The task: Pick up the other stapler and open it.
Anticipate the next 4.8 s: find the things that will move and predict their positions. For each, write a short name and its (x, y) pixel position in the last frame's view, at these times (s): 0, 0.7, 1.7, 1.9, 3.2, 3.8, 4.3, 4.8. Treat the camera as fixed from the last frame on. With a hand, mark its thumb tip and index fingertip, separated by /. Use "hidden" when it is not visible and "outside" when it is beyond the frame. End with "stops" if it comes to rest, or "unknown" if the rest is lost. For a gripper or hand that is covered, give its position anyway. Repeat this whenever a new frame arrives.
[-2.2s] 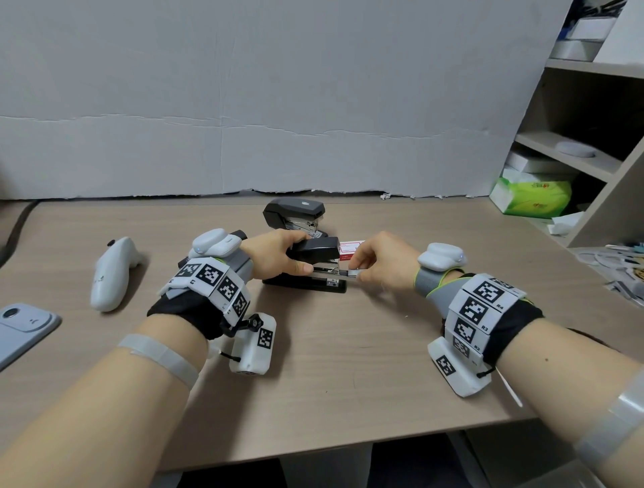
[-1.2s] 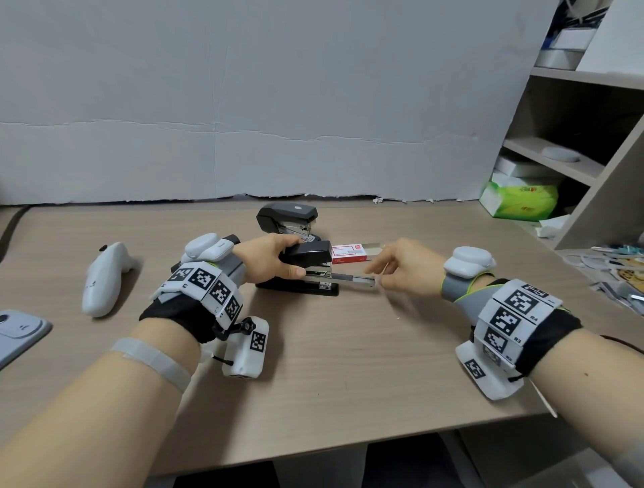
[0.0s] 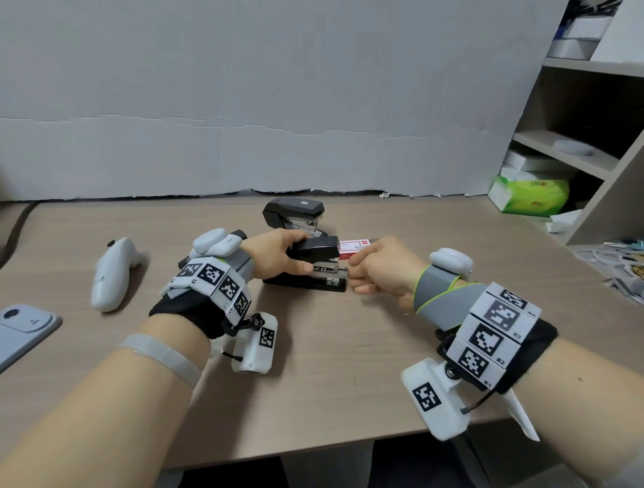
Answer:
black stapler: (307, 262) (307, 262) (253, 247) stops
gray-topped stapler: (294, 215) (294, 215) (294, 215) (312, 223) (361, 237) (342, 237) stops
left hand: (315, 266)/(315, 250) (314, 267)/(316, 255) (293, 216)/(292, 189) (310, 221)/(322, 195) (364, 230)/(363, 214) (311, 197)/(305, 166) (290, 193)/(297, 191) (289, 197)/(298, 177)
right hand: (360, 274)/(349, 262) (343, 276)/(343, 244) (390, 281)/(382, 271) (395, 241)/(386, 233) (391, 274)/(395, 260) (378, 280)/(399, 261) (375, 284)/(393, 263) (375, 284)/(394, 263)

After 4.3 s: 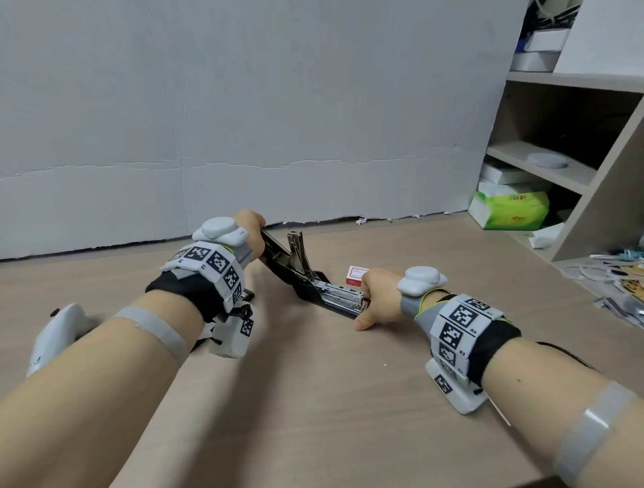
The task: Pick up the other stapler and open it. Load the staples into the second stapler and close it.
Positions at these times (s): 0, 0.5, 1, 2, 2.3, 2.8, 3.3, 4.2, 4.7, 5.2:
gray-topped stapler: (309, 282) (308, 279) (292, 258) stops
red and white staple box: (356, 276) (356, 276) (356, 276) (363, 254) (363, 254) (363, 255) (365, 256) (366, 264) (364, 262) (360, 261)
strip of staples: hidden hidden hidden hidden hidden hidden hidden (393, 274) (388, 252) (382, 293)
left hand: (254, 237)/(263, 232) (254, 240)/(263, 216) (293, 198)/(310, 182) (356, 245)/(342, 237) (363, 253)/(350, 242) (360, 251)/(357, 247) (363, 255)/(363, 253) (360, 259)/(364, 258) (355, 258)/(359, 256) (355, 256)/(355, 255)
right hand: (352, 329)/(370, 303) (352, 329)/(371, 303) (373, 299)/(379, 284) (382, 270)/(383, 252) (385, 258)/(386, 259) (403, 263)/(391, 264) (383, 259)/(395, 264) (404, 276)/(385, 270) (395, 259)/(395, 255) (388, 296)/(382, 289)

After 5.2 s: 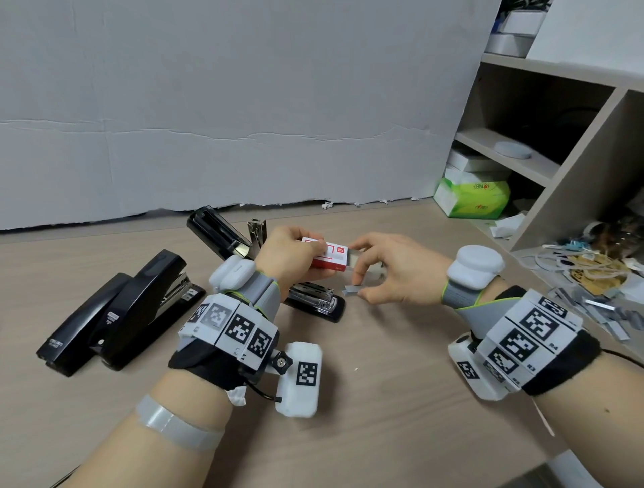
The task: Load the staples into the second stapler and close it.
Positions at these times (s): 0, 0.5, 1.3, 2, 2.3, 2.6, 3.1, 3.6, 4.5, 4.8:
gray-topped stapler: (253, 253) (253, 253) (253, 253) (253, 253) (253, 253) (253, 253) (253, 253) (253, 253) (267, 279) (269, 278)
red and white staple box: (331, 256) (363, 271) stops
strip of staples: (353, 290) (367, 288) (348, 250) (346, 247) (345, 243) (350, 244) (348, 248) (350, 244) (302, 285) (297, 283)
left hand: (324, 248)/(324, 247) (327, 223)/(318, 232) (338, 242)/(335, 254) (342, 246)/(341, 253) (338, 244)/(340, 245) (344, 245)/(345, 249) (342, 246)/(343, 248) (337, 242)/(338, 243) (263, 266)/(254, 275) (261, 268)/(253, 277)
right hand: (360, 292)/(353, 285) (375, 292)/(374, 286) (343, 258)/(350, 247) (349, 251)/(351, 243) (352, 245)/(353, 238) (344, 253)/(350, 243) (349, 251)/(353, 243) (352, 251)/(354, 243) (315, 289)/(320, 289) (309, 288)/(313, 286)

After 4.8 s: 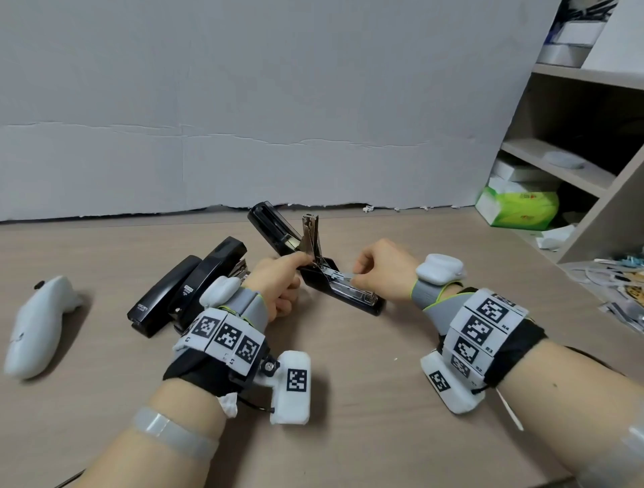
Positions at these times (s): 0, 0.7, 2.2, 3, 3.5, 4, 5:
gray-topped stapler: (317, 270) (316, 271) (293, 249) (315, 269) stops
left hand: (311, 259)/(303, 267) (305, 256)/(303, 263) (306, 252)/(320, 268) (299, 249)/(297, 253) (300, 247)/(298, 248) stops
right hand: (353, 281)/(356, 280) (354, 285)/(354, 279) (302, 313)/(301, 305) (351, 271)/(352, 265) (348, 275)/(346, 277) (349, 274)/(345, 279) (370, 299)/(358, 268)

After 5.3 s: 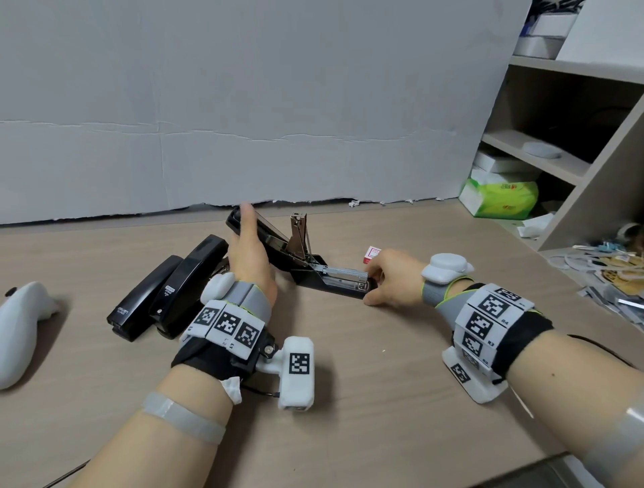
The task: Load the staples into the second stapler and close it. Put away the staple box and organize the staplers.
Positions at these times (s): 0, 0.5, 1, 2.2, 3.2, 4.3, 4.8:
gray-topped stapler: (303, 265) (328, 268) (350, 269) (315, 286) stops
red and white staple box: (372, 255) (372, 255) (372, 255) (389, 261) (319, 196) (279, 179) (285, 181)
left hand: (247, 197)/(255, 218) (330, 210)/(328, 220) (378, 266)/(365, 249) (351, 263)/(357, 235) (305, 192)/(303, 188) (261, 178)/(256, 171) (274, 178)/(270, 171)
right hand: (366, 302)/(378, 293) (363, 302)/(374, 291) (365, 302)/(376, 289) (396, 280)/(400, 272) (346, 211)/(359, 178) (320, 175)/(313, 169) (310, 184)/(310, 176)

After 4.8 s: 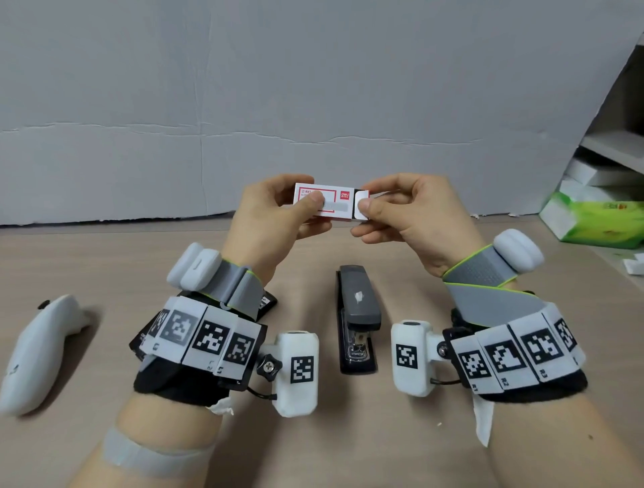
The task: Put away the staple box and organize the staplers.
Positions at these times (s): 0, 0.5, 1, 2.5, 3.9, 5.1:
black stapler: (264, 303) (264, 303) (264, 303) (221, 323) (279, 259) (303, 249)
gray-topped stapler: (357, 318) (357, 318) (357, 318) (357, 316) (335, 267) (333, 247)
red and white staple box: (330, 202) (331, 206) (379, 205) hidden (397, 280) hidden
left hand: (317, 195)/(314, 186) (321, 199)/(316, 191) (340, 202)/(323, 198) (261, 297)/(242, 285) (307, 247)/(275, 255) (307, 263)/(308, 249)
right hand: (361, 204)/(360, 193) (350, 203)/(361, 196) (401, 197)/(405, 183) (337, 301)/(361, 308) (351, 246)/(324, 233) (324, 268)/(326, 259)

